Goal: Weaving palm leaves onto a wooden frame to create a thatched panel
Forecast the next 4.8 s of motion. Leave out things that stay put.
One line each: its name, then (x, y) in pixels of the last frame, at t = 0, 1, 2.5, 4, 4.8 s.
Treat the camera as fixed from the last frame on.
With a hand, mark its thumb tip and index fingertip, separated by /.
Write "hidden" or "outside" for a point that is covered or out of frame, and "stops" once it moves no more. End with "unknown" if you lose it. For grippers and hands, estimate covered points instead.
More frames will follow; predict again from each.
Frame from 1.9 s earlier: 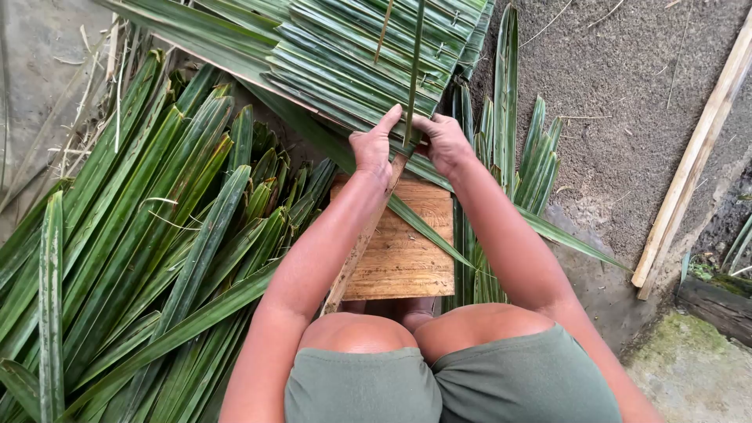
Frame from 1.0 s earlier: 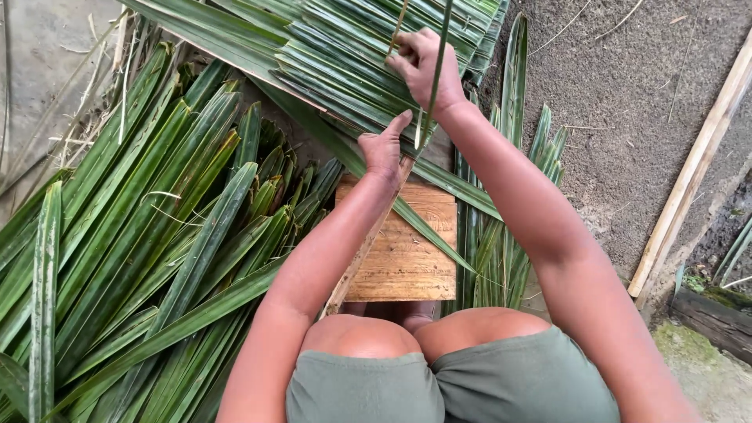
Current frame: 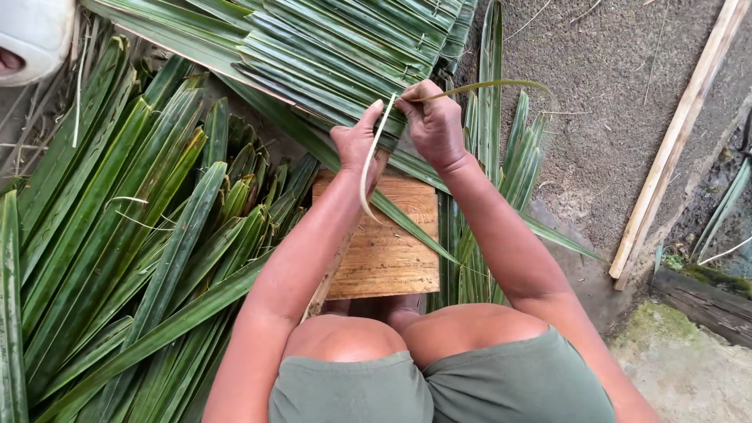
thatched palm panel on wooden slat: (343, 56) (345, 56) (350, 56) (349, 47) (363, 37)
thin stitching strip: (441, 94) (368, 139) (328, 167) (360, 146) (494, 141)
left hand: (377, 100)/(358, 120) (375, 102)/(373, 129) (395, 99)/(380, 125) (381, 102)/(371, 129) (364, 97)/(359, 130)
right hand: (394, 102)/(401, 103) (395, 99)/(397, 93) (400, 117)/(398, 127) (386, 134)/(382, 137) outside

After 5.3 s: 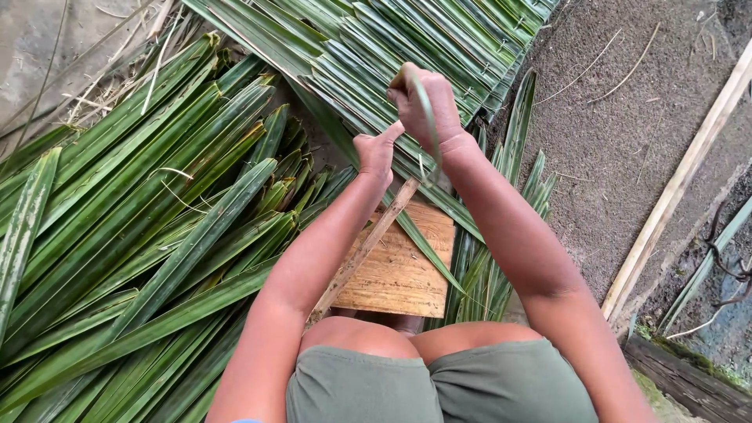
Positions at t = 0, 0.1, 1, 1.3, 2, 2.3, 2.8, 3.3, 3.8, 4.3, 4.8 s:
thatched palm panel on wooden slat: (411, 65) (411, 61) (406, 75) (408, 81) (398, 80) (413, 78) (412, 82) (411, 70) (431, 79) stops
thin stitching strip: (428, 118) (423, 122) (425, 87) (422, 119) (402, 96) (452, 170) (426, 166) (546, 157) stops
long green palm leaf: (452, 211) (452, 211) (452, 211) (452, 211) (452, 211) (452, 211) (452, 211) (452, 211) (488, 223) (453, 262) (441, 267)
long green palm leaf: (341, 141) (341, 141) (341, 141) (341, 141) (341, 141) (341, 141) (341, 141) (341, 141) (341, 141) (341, 141) (352, 121)
left hand: (399, 123)/(379, 138) (400, 122)/(375, 138) (403, 132)/(383, 150) (420, 140)/(408, 154) (408, 142)/(403, 148) (423, 132)/(403, 143) (426, 133)/(409, 131) (416, 120)/(442, 145) (391, 137)/(406, 154) (467, 275)/(464, 268) (450, 289)/(455, 284)
right hand: (390, 93)/(397, 91) (387, 96)/(396, 95) (449, 85)/(464, 56) (423, 164)/(421, 159) (411, 181)/(409, 188) (405, 182)/(399, 208) (398, 211)/(409, 247) (515, 204)/(517, 189) (494, 232)/(487, 222) (485, 340)/(479, 337) (413, 219)/(423, 195)

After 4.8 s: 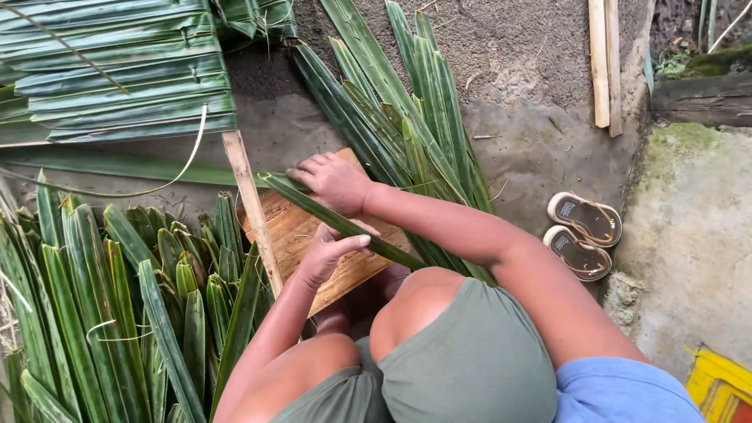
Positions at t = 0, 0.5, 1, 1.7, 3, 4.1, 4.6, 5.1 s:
long green palm leaf: (347, 227) (360, 218) (340, 192) (335, 189) (328, 185) (217, 228) (221, 167) (222, 167)
long green palm leaf: (165, 168) (379, 168) (380, 174) hidden hidden hidden hidden hidden
broad green palm leaf: (382, 76) (382, 76) (405, 108) (326, 161) (323, 164) (199, 219) (207, 155) (206, 156)
left hand: (368, 241)/(373, 230) (361, 212)/(372, 207) (330, 167)/(344, 164) (336, 170)/(340, 174) (332, 165)/(328, 168) (176, 226)/(185, 234) (175, 157)/(181, 171) (212, 133)/(210, 138)
right hand: (303, 197)/(291, 170) (474, 233)/(475, 222) (411, 96)/(419, 98) (385, 187)/(386, 174) (379, 193)/(378, 184) (268, 213)/(272, 199) (253, 155)/(251, 143) (254, 152)/(247, 141)

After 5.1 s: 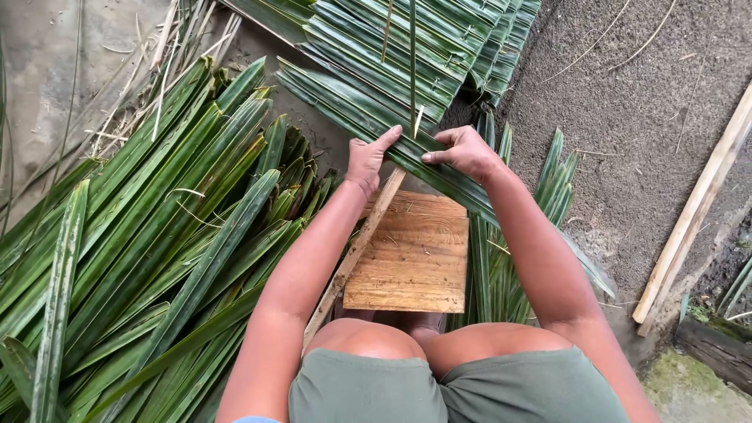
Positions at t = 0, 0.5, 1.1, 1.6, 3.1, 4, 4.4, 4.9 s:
long green palm leaf: (411, 159) (416, 161) (414, 159) (417, 160) (417, 167) (428, 154) (417, 149) (406, 147)
broad green palm leaf: (415, 145) (421, 146) (420, 145) (423, 146) (424, 155) (435, 141) (418, 135) (402, 129)
left hand: (399, 128)/(389, 129) (399, 129)/(389, 129) (401, 132)/(390, 128) (403, 132)/(392, 129) (416, 145)/(398, 138) (417, 129)/(403, 127) (416, 130)/(404, 130) (411, 140)/(397, 163)
right hand: (423, 162)/(423, 152) (421, 163)/(422, 154) (421, 161)/(424, 156) (424, 162)/(427, 155) (421, 168)/(420, 161) (438, 171)/(443, 150) (421, 149)/(423, 150) (415, 138)/(420, 137)

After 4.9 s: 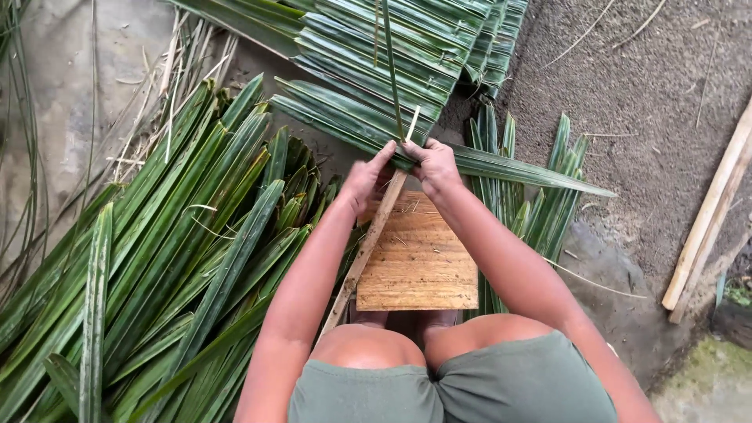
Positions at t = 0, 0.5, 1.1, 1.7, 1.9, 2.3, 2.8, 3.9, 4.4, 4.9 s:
thatched palm panel on wooden slat: (388, 56) (388, 56) (379, 63) (376, 68) (376, 71) (368, 70) (364, 76) (366, 72) stops
long green palm leaf: (394, 150) (333, 129) (334, 132) (331, 124) (336, 126) (329, 124) (333, 130) (333, 130) (333, 123) (335, 120)
broad green palm leaf: (388, 134) (339, 111) (337, 115) (336, 106) (341, 108) (335, 109) (340, 115) (340, 113) stops
left hand: (395, 145)/(388, 167) (264, 76)/(251, 84) (390, 131)/(378, 133) (392, 124)/(380, 130) (393, 120)/(380, 126) (385, 125)/(373, 131) (380, 125)/(372, 132) (386, 131)/(377, 135) (394, 130)/(380, 128) (401, 128)/(388, 128)
right hand: (402, 141)/(407, 139) (404, 144)/(404, 142) (395, 140)/(401, 136) (405, 117)/(409, 122) (420, 122)/(416, 124) (407, 147)/(405, 158) (405, 144)/(404, 145) (405, 159)/(409, 153) (411, 152)/(415, 147) (418, 133)/(419, 134)

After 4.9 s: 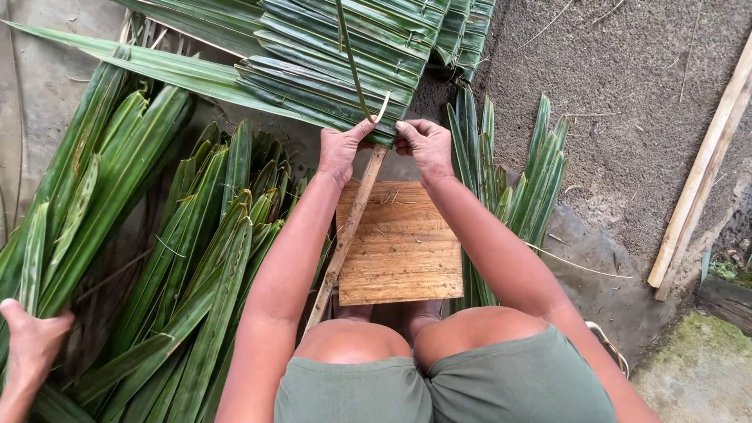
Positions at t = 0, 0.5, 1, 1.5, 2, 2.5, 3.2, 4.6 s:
thatched palm panel on wooden slat: (347, 61) (350, 62) (347, 62) (342, 58) (338, 62) (334, 62) stops
thin stitching strip: (353, 68) (353, 68) (353, 68) (353, 68) (343, 118) (355, 40) (399, 82) (330, 126)
long green palm leaf: (311, 114) (317, 114) (314, 114) (306, 112) (302, 109) (298, 108) stops
broad green palm leaf: (317, 101) (321, 101) (318, 101) (310, 98) (305, 96) stops
left hand: (381, 120)/(368, 121) (378, 118)/(368, 120) (370, 112)/(360, 115) (369, 108)/(365, 116) (363, 104)/(355, 122) (360, 108)/(360, 118) (359, 100)/(352, 121) (369, 92)/(359, 97)
right hand: (399, 124)/(401, 125) (379, 105)/(386, 104) (383, 117)/(387, 114) (412, 70)/(427, 47) (328, 43)/(330, 31) (403, 53)/(401, 47) (371, 100)/(373, 101) (391, 115)/(387, 108)

